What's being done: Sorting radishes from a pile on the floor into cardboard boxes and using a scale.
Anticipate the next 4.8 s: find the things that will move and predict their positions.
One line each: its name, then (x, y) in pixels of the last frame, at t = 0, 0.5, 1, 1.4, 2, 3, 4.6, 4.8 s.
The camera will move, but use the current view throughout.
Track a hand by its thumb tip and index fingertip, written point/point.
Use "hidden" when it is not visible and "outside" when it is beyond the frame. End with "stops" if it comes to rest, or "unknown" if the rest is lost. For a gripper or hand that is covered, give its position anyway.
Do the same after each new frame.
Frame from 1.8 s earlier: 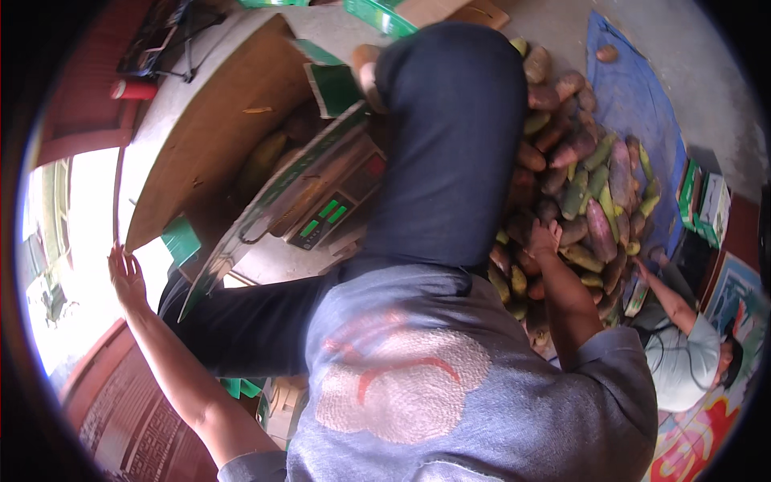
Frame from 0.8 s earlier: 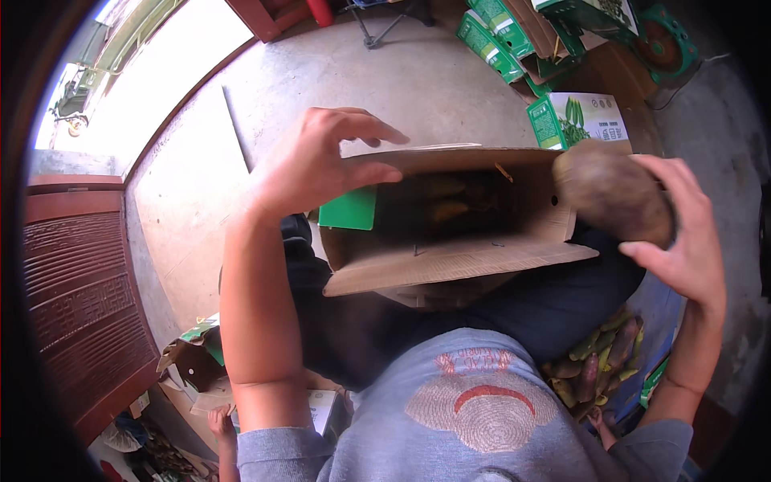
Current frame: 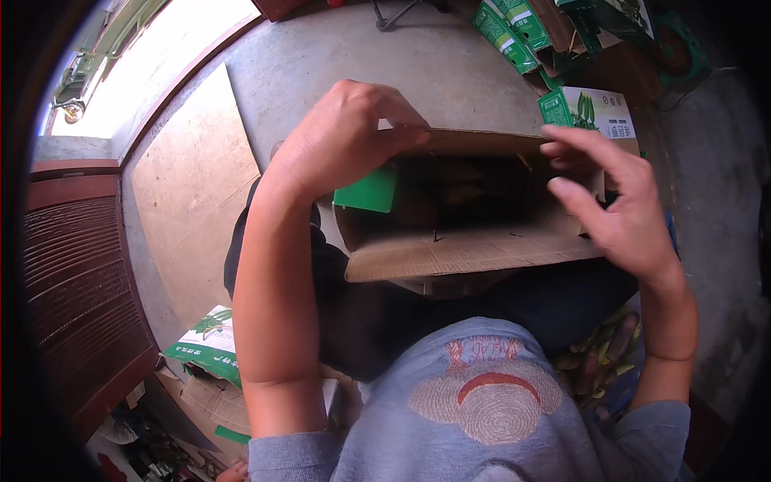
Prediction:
plump brown radish: (444, 213) (422, 213) stops
left hand: (417, 138)/(418, 127) (357, 71)/(360, 61) (304, 69)/(313, 64) (274, 80)/(282, 78) (282, 81)/(287, 77) (407, 113)/(407, 100) (268, 77)/(269, 59) (268, 79)/(269, 65)
right hand: (568, 185)/(559, 136) (675, 288)/(662, 294) (562, 337)/(562, 338) (523, 361)/(527, 355) (513, 383)/(512, 372) (720, 275)/(734, 258) (559, 328)/(559, 319) (538, 334)/(540, 325)

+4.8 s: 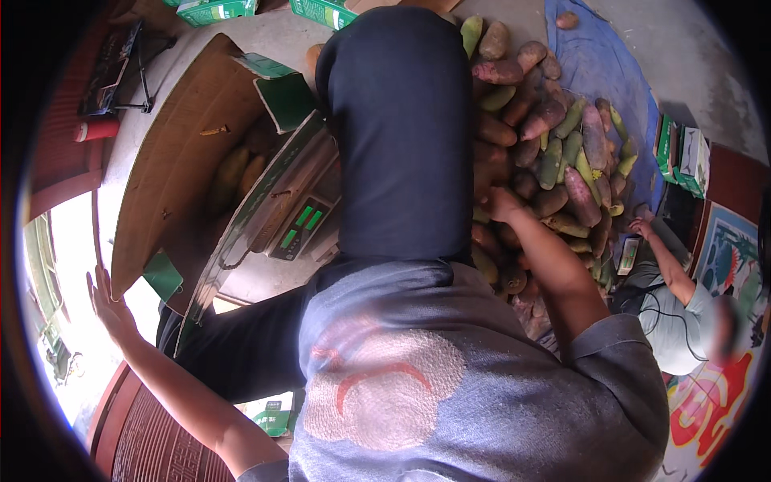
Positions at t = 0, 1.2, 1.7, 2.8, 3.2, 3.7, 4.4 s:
tapered green radish: hidden hidden (568, 29) (231, 201) stops
left hand: (93, 285)/(90, 270) (105, 323)/(102, 310) (80, 251)/(83, 229) (98, 260)/(106, 242) (79, 275)/(87, 254) (88, 287)/(84, 270) (103, 275)/(98, 260)
right hand: (482, 205)/(478, 193) (478, 164)/(484, 146) (568, 26)/(586, 22) unknown

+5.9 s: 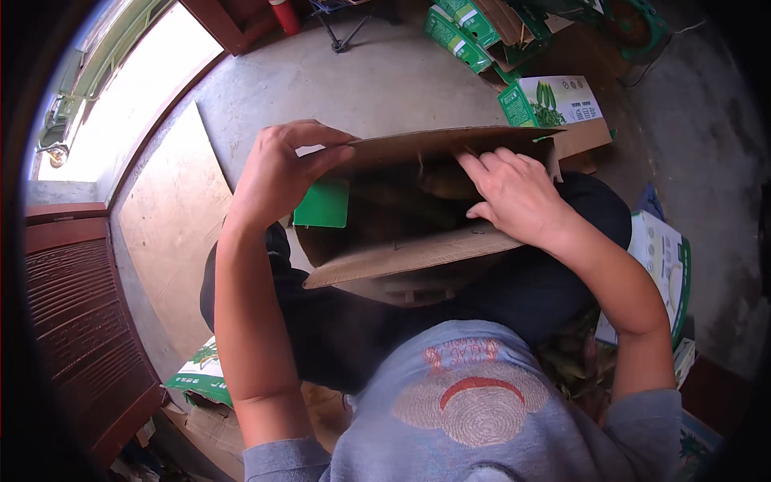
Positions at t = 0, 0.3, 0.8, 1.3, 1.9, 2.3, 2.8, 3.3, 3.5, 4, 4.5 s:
open cardboard radish box: (416, 199) (431, 203) (453, 210) (453, 210) (453, 210) (430, 202) (386, 211) (192, 176) (153, 236) (208, 389) (241, 411)
plump green radish: (448, 181) (468, 194) (468, 194) (468, 194) (468, 194) (468, 194) (468, 194) (468, 194) (468, 194) hidden hidden
left hand: (345, 153)/(343, 142) (348, 155)/(345, 144) (314, 121)/(319, 105) (278, 108)/(289, 97) (248, 116)/(255, 102) (360, 158)/(355, 118) (334, 141)/(340, 145) (140, 182)/(134, 180) (120, 269)/(115, 264) (160, 392)/(159, 395) (197, 434)/(194, 421)
right hand: (482, 203)/(475, 155) (588, 169)/(595, 135) (668, 225)/(670, 215) (681, 237)/(676, 230) (658, 228)/(666, 216) (550, 242)/(549, 231) (529, 222)/(526, 219) (261, 127)/(257, 128) (184, 212)/(183, 215) (242, 404)/(245, 401) (182, 403)/(176, 399)

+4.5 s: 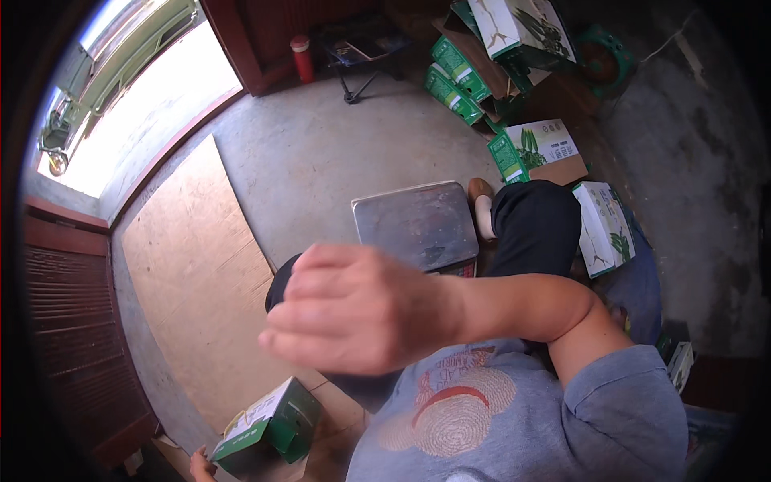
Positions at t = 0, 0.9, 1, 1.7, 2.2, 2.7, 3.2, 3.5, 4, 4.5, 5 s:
green and white radish box: (602, 227) (602, 227) (602, 225) (611, 224) (602, 115) (403, 115) (416, 191) (430, 208) (432, 214) (445, 216) (444, 208)
green and white radish box: hidden hidden hidden hidden hidden hidden hidden hidden (655, 300) (655, 300) (605, 257)
left hand: (207, 460)/(203, 446) (353, 160)/(358, 139) (345, 162)/(352, 141) (405, 105)/(410, 94) (376, 90)/(368, 78) (264, 148)/(303, 135) (316, 188)/(331, 200) (338, 202)/(343, 213) (349, 208)/(348, 216) (320, 173)/(332, 171) (277, 149)/(282, 139)
right hand: (310, 341)/(304, 337) (621, 272)/(604, 278) (621, 268)/(604, 273) (628, 269)/(615, 267) (668, 206)/(657, 179) (559, 136)/(527, 102) (533, 132)/(498, 151) (543, 138)/(510, 157) (541, 144)/(516, 162) (629, 174)/(627, 165) (603, 300)/(602, 304)

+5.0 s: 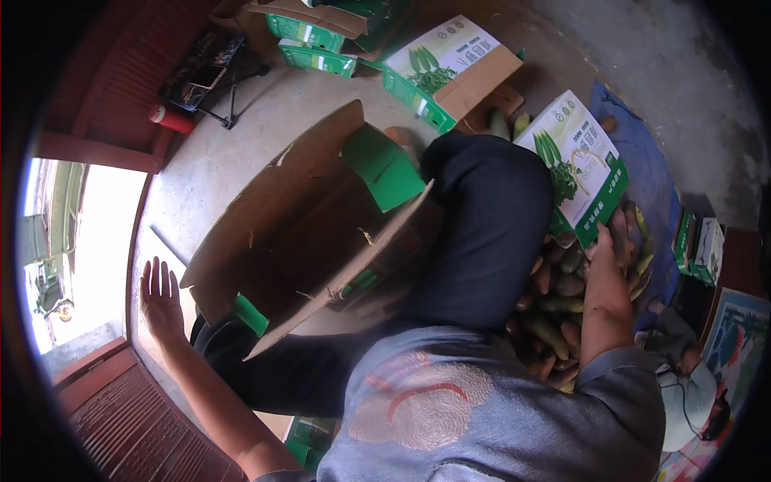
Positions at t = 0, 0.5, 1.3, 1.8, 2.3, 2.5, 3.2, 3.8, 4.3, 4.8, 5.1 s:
green and white radish box: (313, 229) (313, 229) (313, 229) (313, 229) (313, 229) (313, 229) (313, 229) (313, 229) (313, 229) (308, 261) (311, 268)
green and white radish box: (576, 163) (566, 142) (424, 59) stops
slender green radish: hidden hidden hidden hidden hidden hidden hidden hidden (587, 131) (299, 267) hidden
left hand: (140, 287)/(143, 269) (138, 271)/(137, 253) (140, 278)/(141, 262) (138, 272)/(140, 257) (141, 287)/(142, 274) (149, 270)/(150, 258) (144, 275)/(147, 260) (139, 272)/(143, 254) (198, 265)/(193, 237) (206, 264)/(208, 246) (210, 268)/(214, 249)
right hand: (591, 217)/(592, 220) (622, 147)/(620, 148) (549, 123)/(554, 117) (547, 224)/(548, 216) (511, 273)/(512, 257) unknown

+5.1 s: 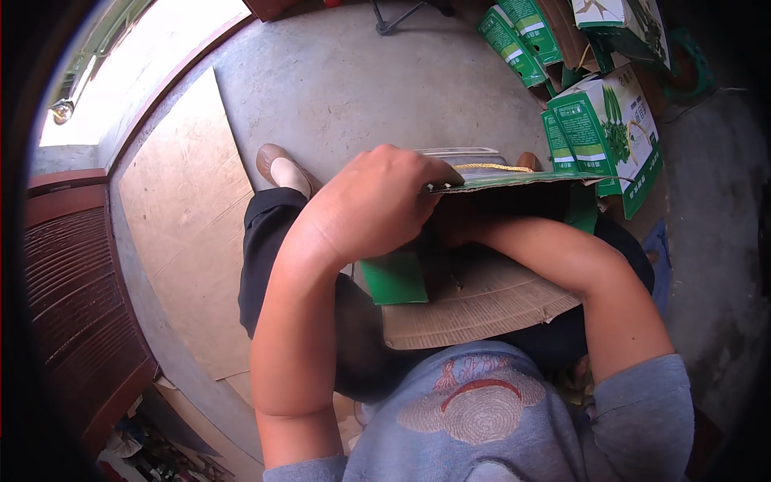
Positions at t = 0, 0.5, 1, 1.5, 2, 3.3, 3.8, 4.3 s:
green and white radish box: (476, 253) (482, 254) (497, 230) stops
green and white radish box: hidden hidden hidden (610, 434) (610, 434) (613, 322) (680, 309) hidden
left hand: (426, 197)/(443, 179) (427, 195)/(444, 176) (459, 194)/(459, 157) (343, 117)/(343, 89) (300, 111)/(305, 94) (323, 107)/(328, 85) (366, 117)/(369, 101) (455, 179)/(438, 176)
right hand: (429, 240)/(406, 216) (465, 246)/(439, 221) (708, 288)/(717, 275) (583, 306)/(585, 296) (560, 327)/(562, 317) (623, 352)/(620, 344) (705, 336)/(705, 330) unknown

